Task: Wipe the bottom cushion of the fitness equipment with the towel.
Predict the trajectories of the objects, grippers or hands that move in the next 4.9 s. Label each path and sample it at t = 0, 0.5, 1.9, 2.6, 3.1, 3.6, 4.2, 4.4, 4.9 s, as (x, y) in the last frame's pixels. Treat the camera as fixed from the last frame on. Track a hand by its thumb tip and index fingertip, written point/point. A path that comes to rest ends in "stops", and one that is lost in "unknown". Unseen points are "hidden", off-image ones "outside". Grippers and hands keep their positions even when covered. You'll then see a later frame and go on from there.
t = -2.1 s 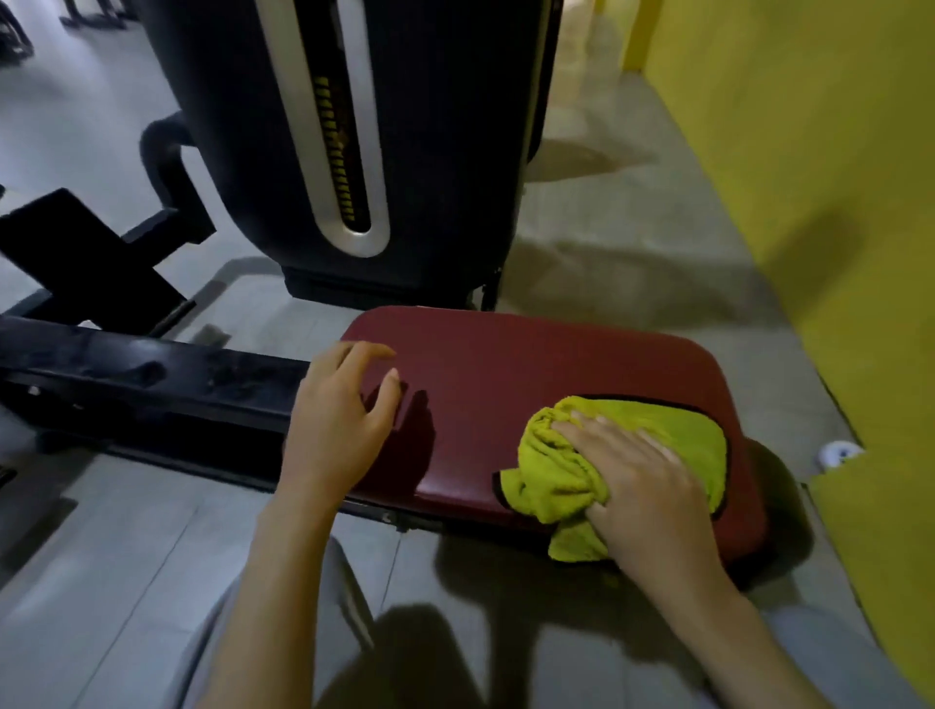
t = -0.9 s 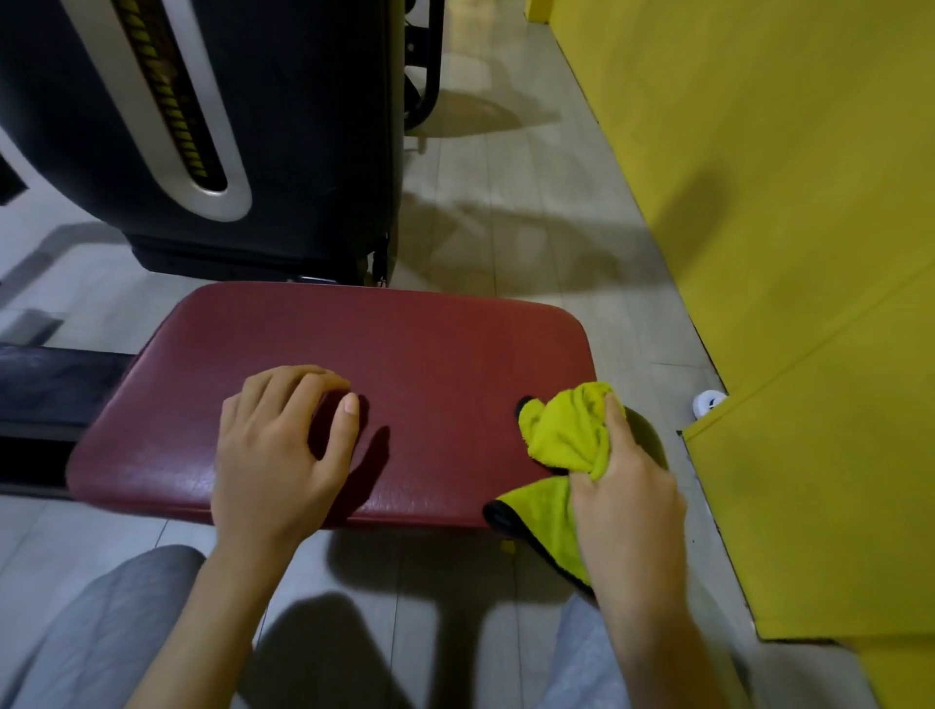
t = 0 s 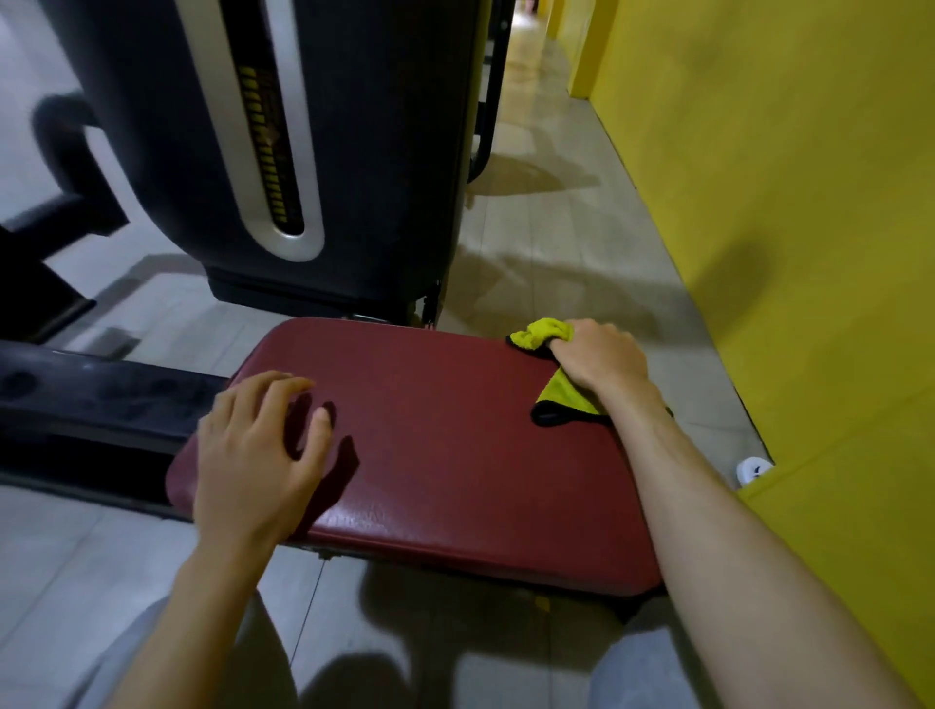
yellow-green towel with black trim: (558, 370) (459, 358) (293, 335) (232, 384) (238, 367) (179, 485) (227, 496) (274, 517) (266, 503)
left hand: (315, 414)/(303, 394) (305, 420)/(297, 396) (218, 392)/(215, 375) (169, 458)/(159, 420) (112, 488)/(116, 466) (38, 486)/(66, 469) outside/(59, 462) outside/(69, 463) (70, 464)/(107, 461)
right hand: (556, 339)/(556, 335) (448, 327)/(456, 329) (267, 313)/(278, 309) (211, 383)/(223, 386) (222, 356)/(247, 355) (143, 506)/(151, 501) (226, 554)/(229, 568) (271, 540)/(286, 569) (223, 538)/(237, 561)

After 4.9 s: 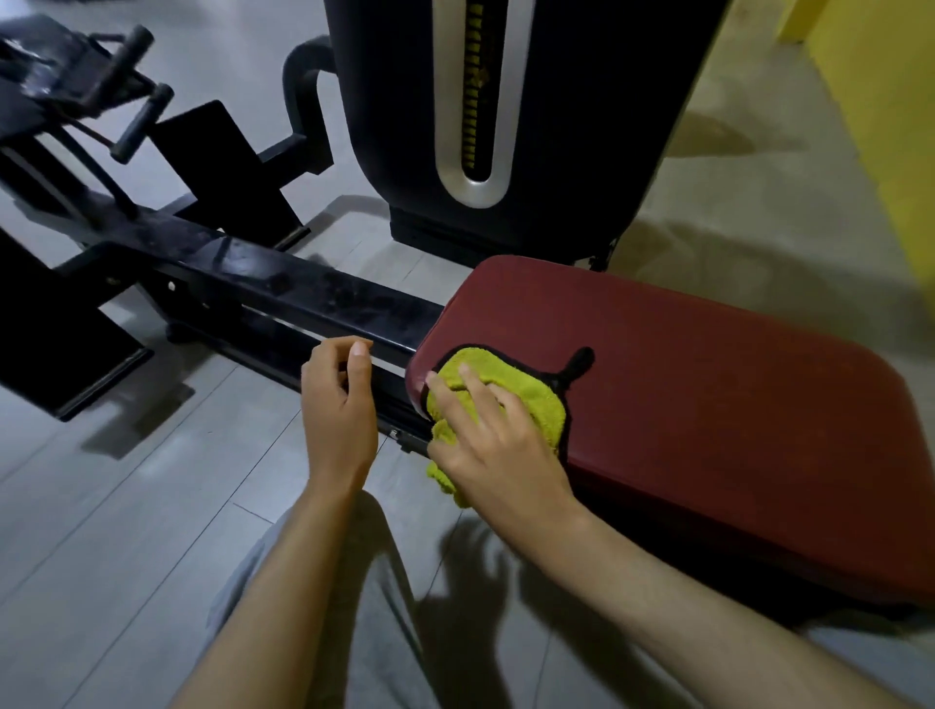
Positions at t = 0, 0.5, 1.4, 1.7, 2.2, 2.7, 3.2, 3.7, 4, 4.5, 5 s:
yellow-green towel with black trim: (491, 412) (595, 449) (761, 525) (716, 509) (844, 568) (823, 543) (836, 490) (840, 471) (823, 392) (717, 353) (551, 375)
left hand: (357, 344)/(373, 349) (489, 322)/(495, 308) (571, 336)/(554, 323) (566, 337)/(549, 324) (568, 336)/(545, 326) (556, 335)/(540, 326) (553, 333)/(542, 330) (556, 337)/(542, 330) (550, 335)/(539, 327) (459, 334)/(454, 322) (406, 340)/(407, 331)
right hand: (459, 433)/(460, 457) (543, 463)/(541, 481) (685, 519)/(697, 554) (672, 513)/(679, 550) (821, 586)/(817, 593) (852, 536)/(830, 494) (848, 574)/(796, 445) (801, 407)/(788, 381) (789, 326)/(795, 325) (669, 313)/(676, 298) (509, 369)/(500, 342)

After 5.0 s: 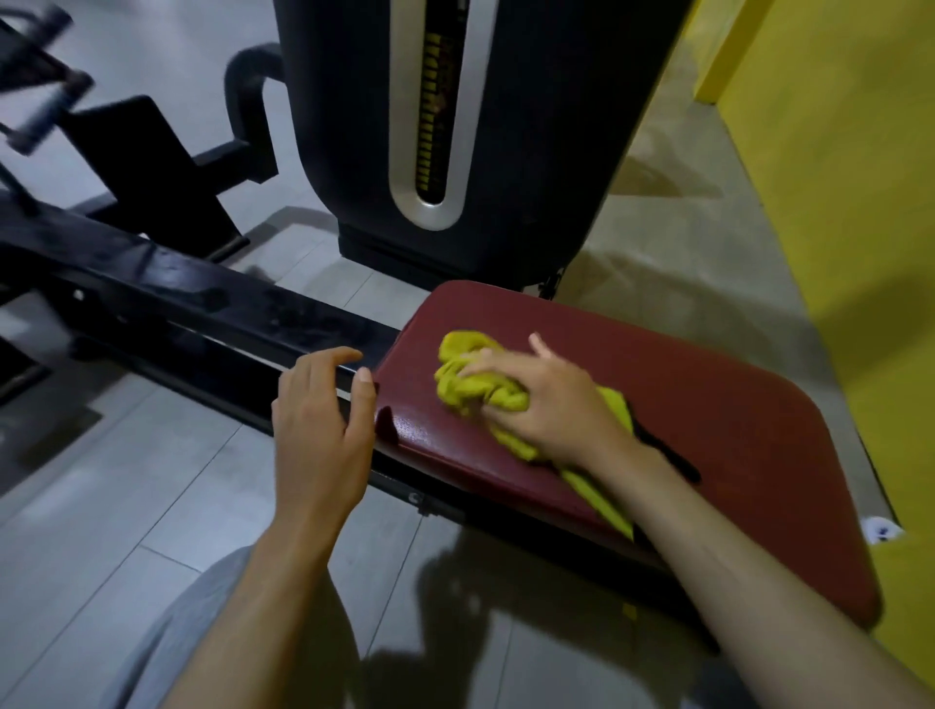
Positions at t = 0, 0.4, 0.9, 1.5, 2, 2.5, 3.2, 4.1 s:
yellow-green towel with black trim: (511, 406) (492, 351) (475, 326) (751, 425) (520, 351) (739, 456) (531, 439) (479, 397)
left hand: (361, 369)/(361, 358) (343, 377)/(344, 364) (357, 379)/(359, 366) (420, 371)/(412, 357) (386, 362)/(391, 339) (416, 355)/(413, 341) (414, 357)/(407, 344) (366, 366)/(365, 334)
right hand: (470, 401)/(460, 371) (439, 349)/(446, 332) (427, 287)/(436, 286) (733, 360)/(749, 356) (461, 336)/(471, 330) (705, 408)/(717, 391) (490, 458)/(493, 407) (401, 388)/(407, 353)

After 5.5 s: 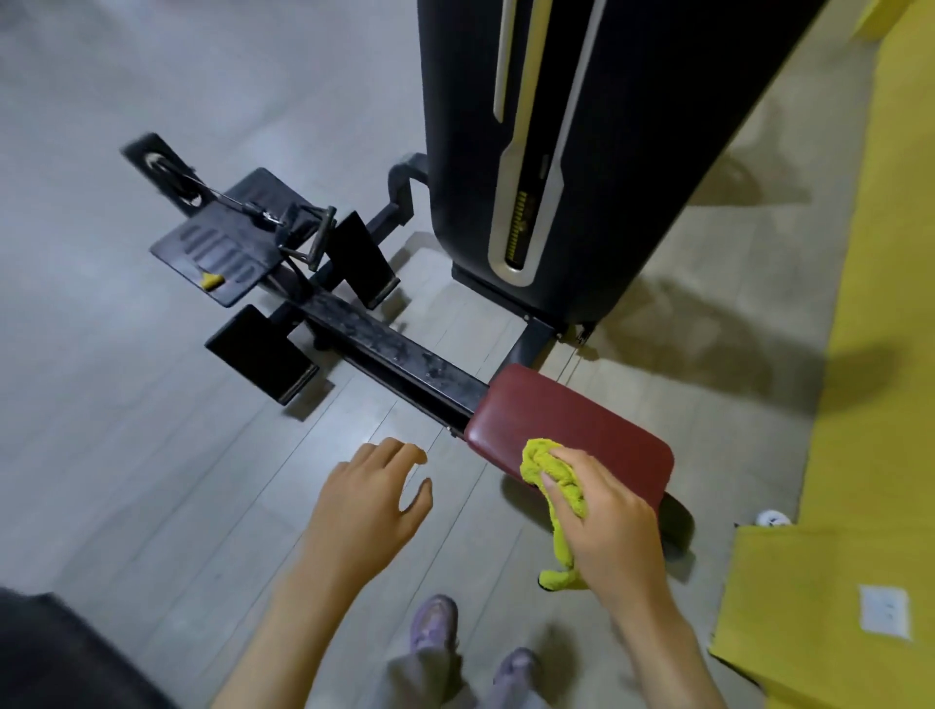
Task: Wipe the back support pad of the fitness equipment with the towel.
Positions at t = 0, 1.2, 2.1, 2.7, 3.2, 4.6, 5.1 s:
yellow-green towel with black trim: (552, 494) outside outside outside outside outside outside
left hand: (428, 479)/(423, 462) outside outside outside outside outside outside
right hand: (549, 480)/(546, 453) outside outside outside outside outside outside

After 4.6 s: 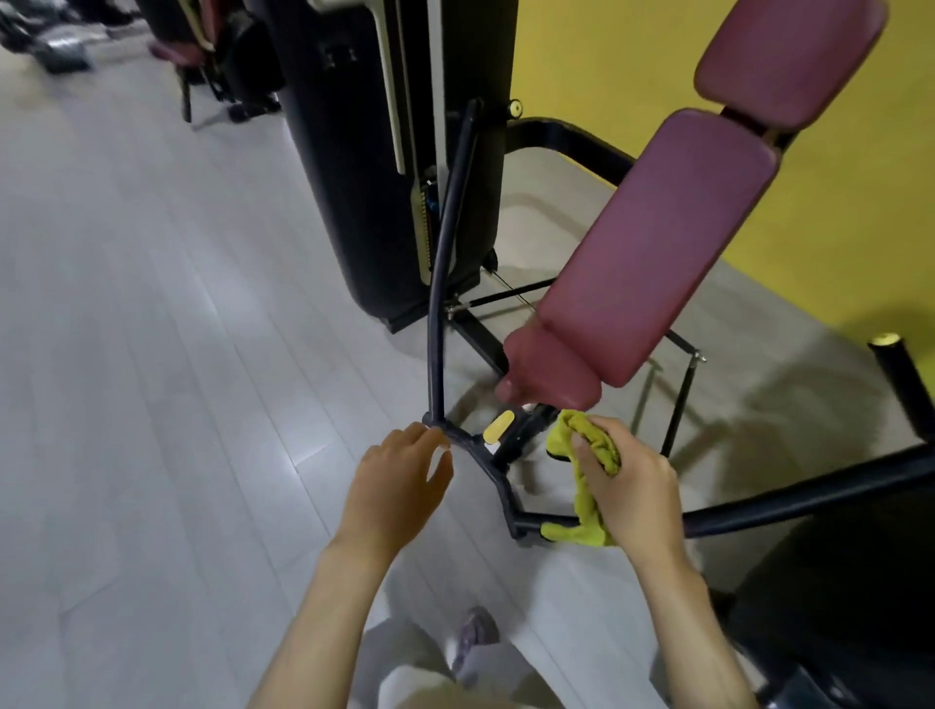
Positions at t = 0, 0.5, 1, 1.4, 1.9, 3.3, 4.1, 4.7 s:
yellow-green towel with black trim: (581, 471) (545, 357) (519, 343) (520, 368) (534, 360) (540, 350) (577, 371) (587, 386)
left hand: (444, 452)/(446, 443) (458, 330)/(458, 331) (458, 341)/(459, 340) (478, 356)/(480, 351) (497, 348)/(500, 346) (498, 353)/(505, 347) (506, 360)/(519, 358) (509, 364)/(524, 353)
right hand: (580, 440)/(581, 424) (547, 338)/(549, 333) (518, 333)/(522, 332) (508, 374)/(509, 366) (517, 362)/(517, 352) (525, 352)/(526, 347) (570, 367)/(572, 360) (588, 379)/(593, 372)

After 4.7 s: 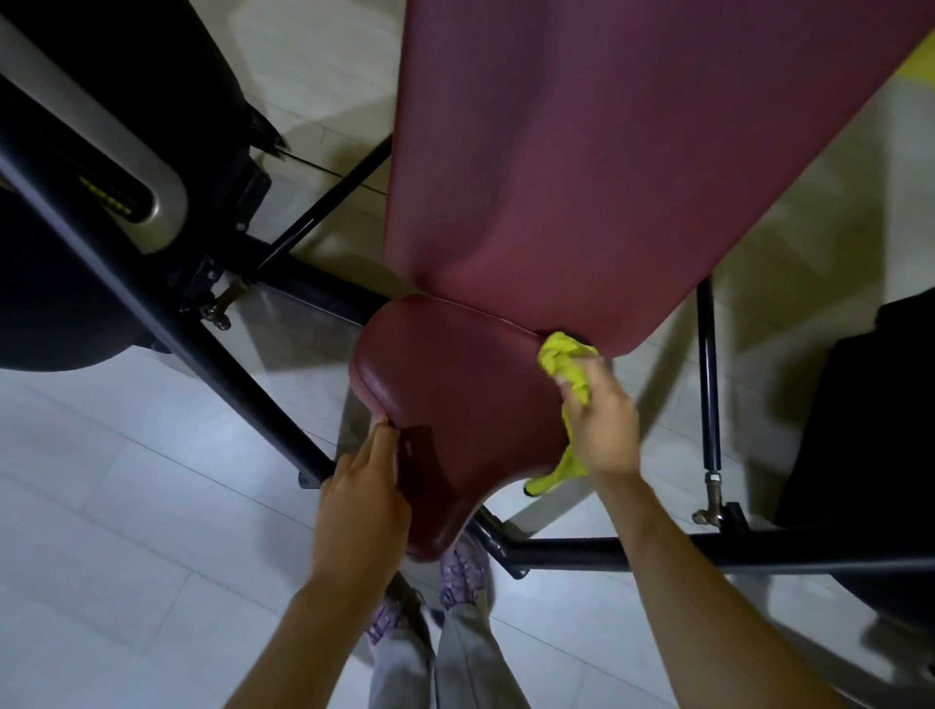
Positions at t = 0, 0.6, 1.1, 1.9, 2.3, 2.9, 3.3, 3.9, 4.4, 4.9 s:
yellow-green towel with black trim: (567, 402) (556, 425) (568, 463) (490, 501) (419, 568) (380, 537) (393, 541) (405, 525) (408, 528) (408, 484)
left hand: (380, 488)/(403, 426) (372, 471)/(398, 441) (373, 470)/(396, 431) (354, 465)/(391, 432) (325, 462)/(368, 428) (301, 514)/(316, 498) (405, 528)/(385, 477) (392, 508)/(369, 469) (391, 507)/(381, 476) (373, 411)/(373, 422)
right hand: (563, 384)/(566, 364) (556, 400)/(568, 387) (602, 400)/(596, 397) (543, 470)/(511, 480) (494, 509)/(475, 510) (414, 565)/(398, 526) (443, 577)/(396, 620) (470, 426)/(512, 385) (471, 425)/(511, 382) (472, 427)/(494, 387)

